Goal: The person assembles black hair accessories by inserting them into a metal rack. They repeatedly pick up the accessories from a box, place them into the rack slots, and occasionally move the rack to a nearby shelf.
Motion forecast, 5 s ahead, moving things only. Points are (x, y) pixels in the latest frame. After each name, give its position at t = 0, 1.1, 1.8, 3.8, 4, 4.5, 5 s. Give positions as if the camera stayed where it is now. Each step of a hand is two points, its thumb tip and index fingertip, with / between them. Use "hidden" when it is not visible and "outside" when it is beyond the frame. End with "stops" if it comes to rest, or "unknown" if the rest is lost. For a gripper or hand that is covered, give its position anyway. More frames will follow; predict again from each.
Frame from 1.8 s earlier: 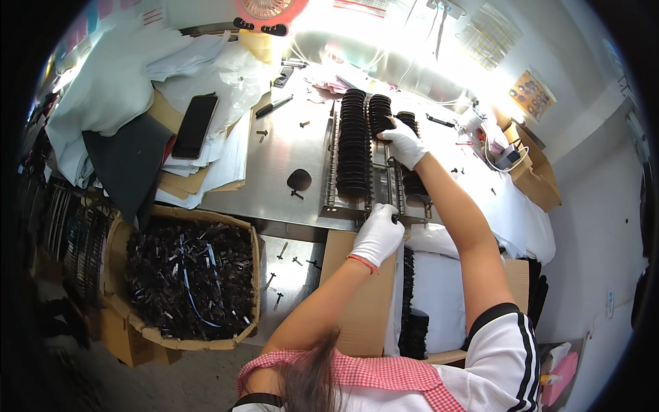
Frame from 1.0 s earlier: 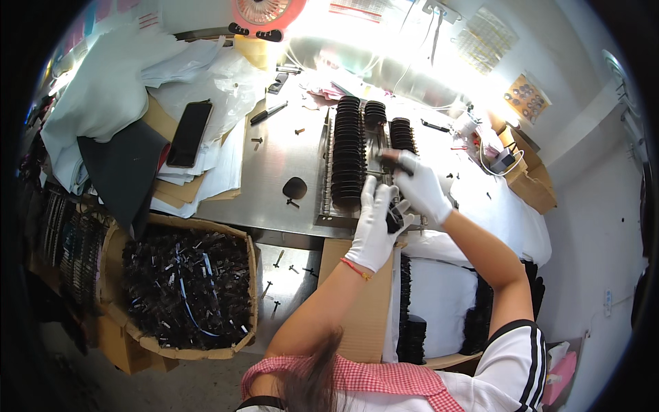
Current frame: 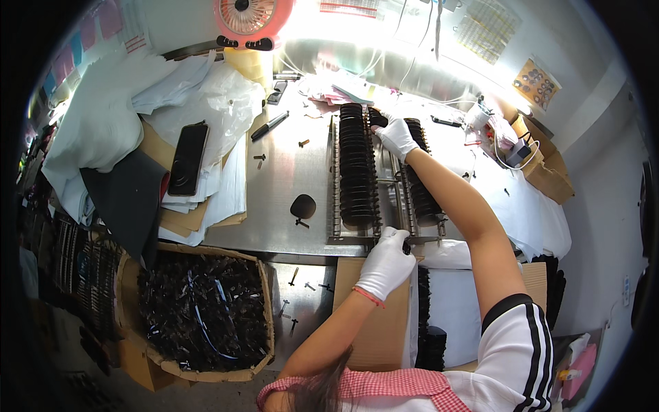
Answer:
stack of dark lenses: (407, 247) (447, 291) (439, 286) hidden hidden hidden hidden
stack of dark lenses: (356, 163) (356, 163) (356, 163) (356, 163) (356, 163) (389, 239) (404, 224)
left hand: (407, 251)/(404, 233) (446, 276)/(458, 264) (452, 310)/(455, 298) (377, 221)/(354, 199) (367, 217)/(352, 197) (387, 254)/(372, 238) (351, 185)/(337, 162)
right hand: (373, 127)/(374, 108) (436, 302)/(451, 273) (476, 307)/(480, 305) (380, 227)/(384, 217) (379, 232)/(384, 218) (361, 257)/(383, 211) (388, 232)/(395, 207)

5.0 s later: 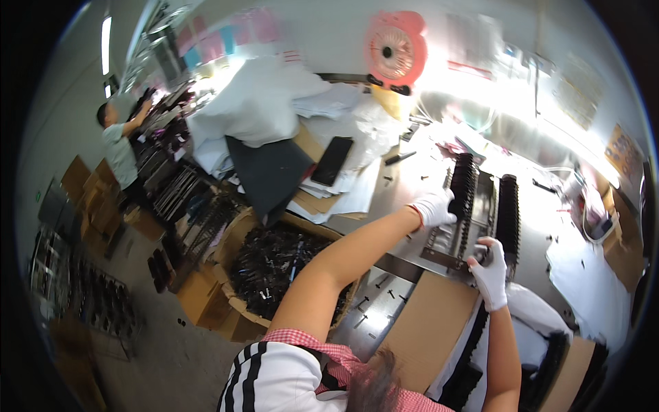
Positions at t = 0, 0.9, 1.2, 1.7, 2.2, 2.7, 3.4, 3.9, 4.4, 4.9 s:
stack of dark lenses: (483, 256) (474, 256) (477, 250) (455, 237) (466, 251) (471, 249) (474, 247) (478, 254) (480, 254) (485, 247)
left hand: (452, 218)/(446, 198) (453, 220)/(448, 209) (449, 211)/(445, 207) (460, 231)/(449, 230) (443, 192)/(441, 168) (449, 189)/(446, 181) (456, 203)/(453, 179) (463, 185)/(459, 170) (468, 178)/(466, 176) (453, 216)/(450, 206)
right hand: (469, 261)/(479, 241) (463, 262)/(467, 234) (465, 254)/(475, 229) (437, 252)/(466, 214) (460, 257)/(465, 230) (460, 259)/(464, 227) (462, 250)/(472, 231) (466, 262)/(471, 247) (470, 265)/(471, 247) (464, 252)/(478, 227)

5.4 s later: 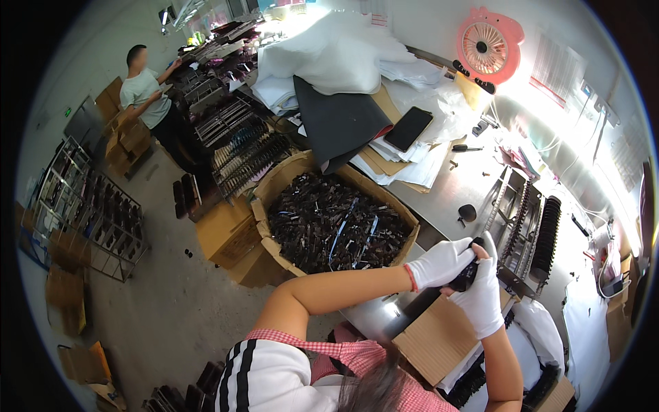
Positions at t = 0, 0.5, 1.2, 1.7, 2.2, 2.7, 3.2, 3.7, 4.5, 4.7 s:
stack of dark lenses: (465, 273) (484, 344) (497, 356) hidden hidden hidden hidden hidden hidden hidden
stack of dark lenses: (547, 237) (547, 237) (547, 237) (547, 237) (547, 237) (547, 237) (547, 237) (547, 237) (547, 237) (535, 262)
left hand: (473, 253)/(470, 252) (486, 368)/(495, 350) (487, 370)/(498, 357) (486, 368)/(478, 362) (499, 364)/(502, 354) (503, 389)/(510, 375) (532, 274)/(534, 239) (531, 274)/(532, 249) (530, 258)/(528, 243) (523, 275)/(515, 268)
right hand: (447, 289)/(475, 244) (461, 357)/(492, 334) (502, 389)/(507, 373) (560, 376)/(577, 346) outside (512, 307)/(504, 277) (488, 287)/(504, 265) (490, 294)/(502, 268) (512, 282)/(533, 263) (509, 278)/(543, 252)

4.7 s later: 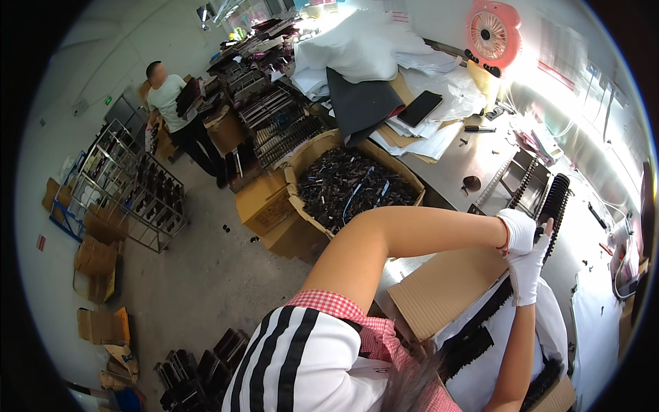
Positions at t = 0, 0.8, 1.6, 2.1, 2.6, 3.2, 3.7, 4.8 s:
stack of dark lenses: (539, 235) (520, 250) (524, 249) (534, 236) (523, 237) (528, 225) (522, 235) (516, 295)
left hand: (523, 243)/(517, 239) (537, 219)/(543, 199) (536, 218)/(539, 208) (539, 224)/(527, 229) (549, 214)/(547, 193) (533, 223)/(525, 221) (552, 191)/(560, 173) (538, 297)/(539, 298)
right hand: (509, 245)/(543, 221) (513, 251)/(523, 235) (518, 247)/(525, 234) (521, 234)/(541, 220) (514, 236)/(526, 230) (517, 221)/(543, 212) (517, 232)/(526, 227) (505, 301)/(548, 284)

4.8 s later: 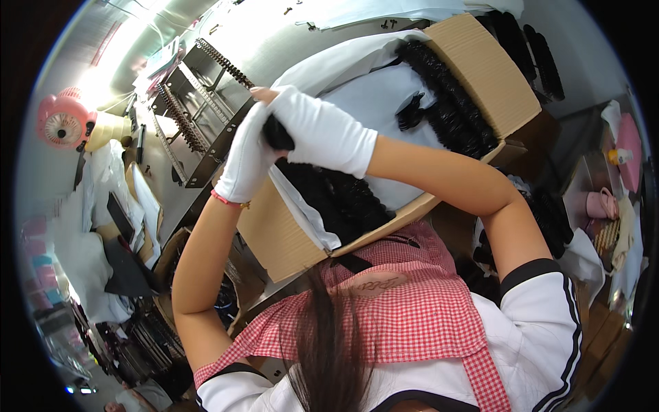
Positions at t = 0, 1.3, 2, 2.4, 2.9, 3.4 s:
left hand: (274, 107)/(285, 98) (331, 326)/(323, 320) outside outside outside outside
right hand: (282, 151)/(261, 90) (236, 313)/(217, 320) outside outside outside outside

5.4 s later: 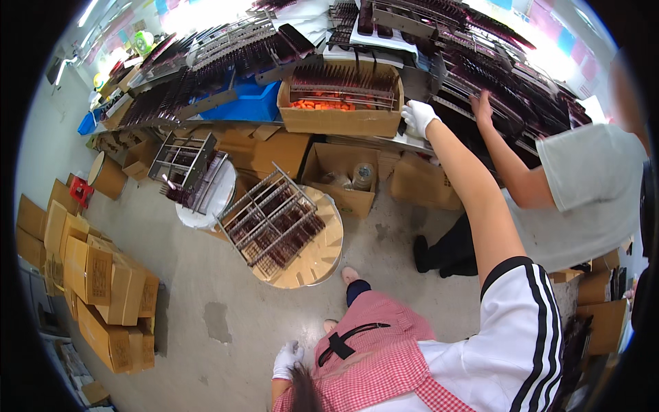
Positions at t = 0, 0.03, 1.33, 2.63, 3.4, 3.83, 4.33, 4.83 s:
metal rack of purple lenses: (344, 88) (344, 88) (337, 82) (138, 170) (160, 95) (171, 92) (176, 87) (162, 89)
left hand: (302, 349)/(295, 344) (302, 347)/(295, 342) (311, 337)/(309, 337) (194, 332)/(198, 334) (161, 262)/(163, 265) (151, 241)/(153, 244) (155, 246)/(156, 248) (157, 202)/(159, 204)
right hand: (406, 103)/(401, 105) (406, 99)/(401, 101) (389, 80)/(385, 91) (166, 168)/(162, 169) (179, 104)/(181, 104) (189, 105)/(189, 107) (196, 93)/(196, 99) (173, 105)/(176, 102)

